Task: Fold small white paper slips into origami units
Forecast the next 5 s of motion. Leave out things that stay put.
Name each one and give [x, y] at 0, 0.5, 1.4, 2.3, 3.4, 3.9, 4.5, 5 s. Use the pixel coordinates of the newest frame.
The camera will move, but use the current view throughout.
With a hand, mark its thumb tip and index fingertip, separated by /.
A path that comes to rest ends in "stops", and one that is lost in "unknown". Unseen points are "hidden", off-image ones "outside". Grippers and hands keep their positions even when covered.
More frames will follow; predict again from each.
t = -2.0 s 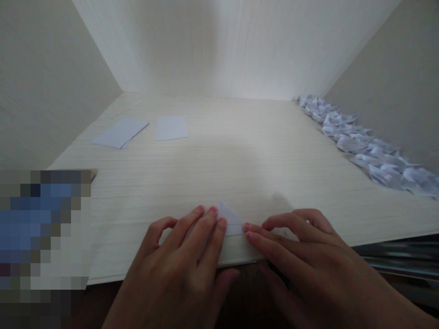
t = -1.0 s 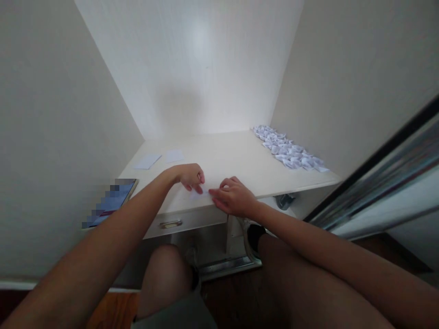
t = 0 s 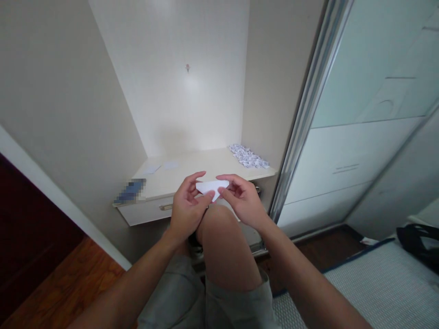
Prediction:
folded white paper triangle: [213, 188] [214, 189] [218, 173] [207, 177] [208, 190] [207, 191] [207, 195] [208, 199]
left hand: [216, 191]/[206, 176] [216, 191]/[209, 182] [219, 177]/[215, 168] [207, 177]/[208, 176] [206, 188]/[202, 187] [202, 189]/[203, 192] [201, 194]/[204, 198] [200, 202]/[208, 199]
right hand: [218, 189]/[215, 180] [218, 192]/[216, 180] [223, 177]/[220, 167] [210, 181]/[207, 177] [211, 187]/[219, 186] [211, 187]/[216, 188] [209, 190]/[212, 189] [209, 193]/[211, 192]

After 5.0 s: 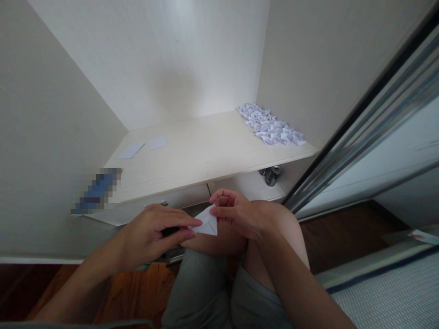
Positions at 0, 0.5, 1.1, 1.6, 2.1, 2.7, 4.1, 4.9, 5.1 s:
folded white paper triangle: [206, 221] [207, 220] [210, 222] [206, 226] [207, 229] [208, 212] stops
left hand: [191, 231]/[206, 224] [195, 217]/[204, 220] [205, 215]/[202, 210] [194, 219]/[195, 227] [198, 235]/[197, 224] [200, 217]/[185, 215] [195, 217]/[186, 217] [196, 215]/[187, 215] [195, 218]/[188, 218]
right hand: [208, 211]/[213, 202] [209, 212]/[204, 212] [205, 217]/[206, 218] [205, 225]/[201, 226] [207, 230]/[204, 235] [214, 211]/[215, 212] [218, 212]/[221, 208] [223, 208]/[222, 210] [218, 211]/[219, 205]

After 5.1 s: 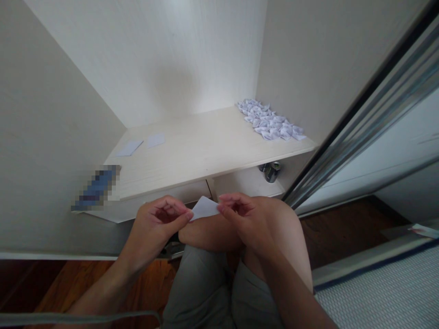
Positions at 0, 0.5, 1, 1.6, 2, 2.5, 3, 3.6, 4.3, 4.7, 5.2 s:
folded white paper triangle: [204, 208] [203, 208] [204, 209] [201, 212] [202, 213] [204, 207] [202, 192] [205, 201] [206, 188] [207, 179] [206, 179]
left hand: [194, 213]/[187, 213] [193, 212]/[191, 213] [188, 218]/[194, 216] [187, 219]/[194, 218] [190, 221]/[190, 220] [190, 215]/[191, 215] [191, 204]/[192, 205] [190, 210]/[192, 211] [196, 195]/[191, 192] [198, 183]/[192, 182] [195, 184]/[188, 182]
right hand: [217, 205]/[218, 199] [214, 208]/[220, 207] [213, 209]/[219, 207] [211, 211]/[218, 209] [218, 210]/[215, 208] [221, 216]/[215, 210] [218, 204]/[219, 200] [220, 209]/[221, 210] [217, 194]/[222, 193] [215, 185]/[221, 179] [217, 186]/[226, 182]

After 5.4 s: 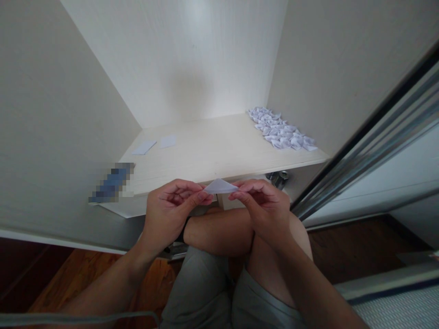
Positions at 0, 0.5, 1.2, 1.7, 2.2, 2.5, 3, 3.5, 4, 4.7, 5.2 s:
folded white paper triangle: [219, 187] [217, 188] [216, 191] [219, 197] [220, 199] [218, 196] [222, 207] [211, 205] [193, 196] [184, 188] [185, 190]
left hand: [208, 191]/[201, 189] [212, 191]/[202, 184] [217, 195]/[210, 183] [209, 199]/[197, 196] [208, 205]/[202, 203] [205, 199]/[203, 199] [201, 203]/[202, 207] [191, 203]/[192, 201] [182, 195]/[186, 195] [175, 184]/[177, 187] [174, 185]/[174, 188]
right hand: [233, 192]/[238, 192] [228, 192]/[236, 190] [222, 197]/[228, 193] [227, 200]/[233, 198] [228, 204]/[231, 202] [229, 199]/[233, 199] [237, 204]/[239, 203] [229, 199]/[229, 194] [205, 190]/[202, 187] [194, 184]/[197, 179] [198, 187]/[199, 184]

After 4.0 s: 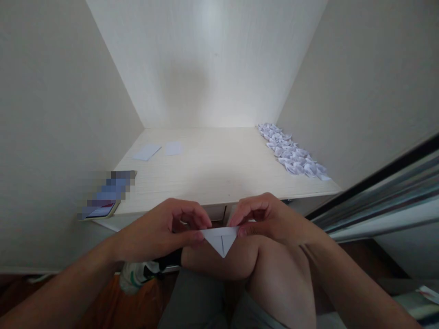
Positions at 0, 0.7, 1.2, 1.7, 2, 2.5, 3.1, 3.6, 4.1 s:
folded white paper triangle: [222, 239] [209, 226] [211, 230] [208, 239] [209, 236] [208, 240] [219, 225] [218, 219] [220, 219]
left hand: [207, 237]/[211, 235] [201, 223]/[201, 223] [201, 226]/[198, 227] [203, 232]/[202, 224] [203, 238]/[206, 225] [210, 237]/[208, 236] [218, 223]/[212, 225] [219, 224]/[217, 230] [218, 221]/[214, 222]
right hand: [237, 233]/[232, 228] [221, 222]/[223, 214] [225, 226]/[226, 222] [219, 236]/[220, 228] [220, 237]/[223, 225] [212, 250]/[214, 242] [222, 232]/[221, 224] [224, 227]/[222, 217] [224, 226]/[219, 220]

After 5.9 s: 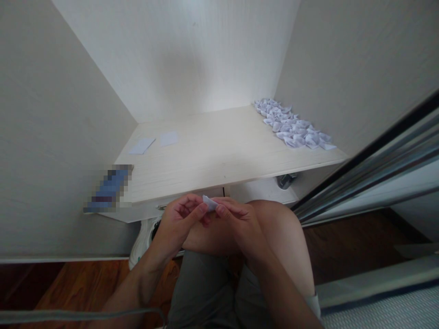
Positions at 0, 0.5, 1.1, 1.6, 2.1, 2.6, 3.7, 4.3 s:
folded white paper triangle: [209, 204] [208, 209] [208, 226] [211, 226] [212, 234] [210, 240] [215, 238] [238, 230]
left hand: [209, 202]/[206, 208] [208, 204]/[211, 203] [191, 220]/[196, 215] [188, 229]/[193, 221] [191, 232]/[196, 227] [196, 232]/[197, 224] [205, 233]/[205, 225] [231, 229]/[229, 234]
right hand: [215, 205]/[207, 204] [213, 216]/[202, 201] [217, 233]/[214, 215] [231, 228]/[221, 215] [231, 227]/[227, 221] [233, 232]/[231, 223] [225, 234]/[225, 224] [236, 221]/[237, 213]

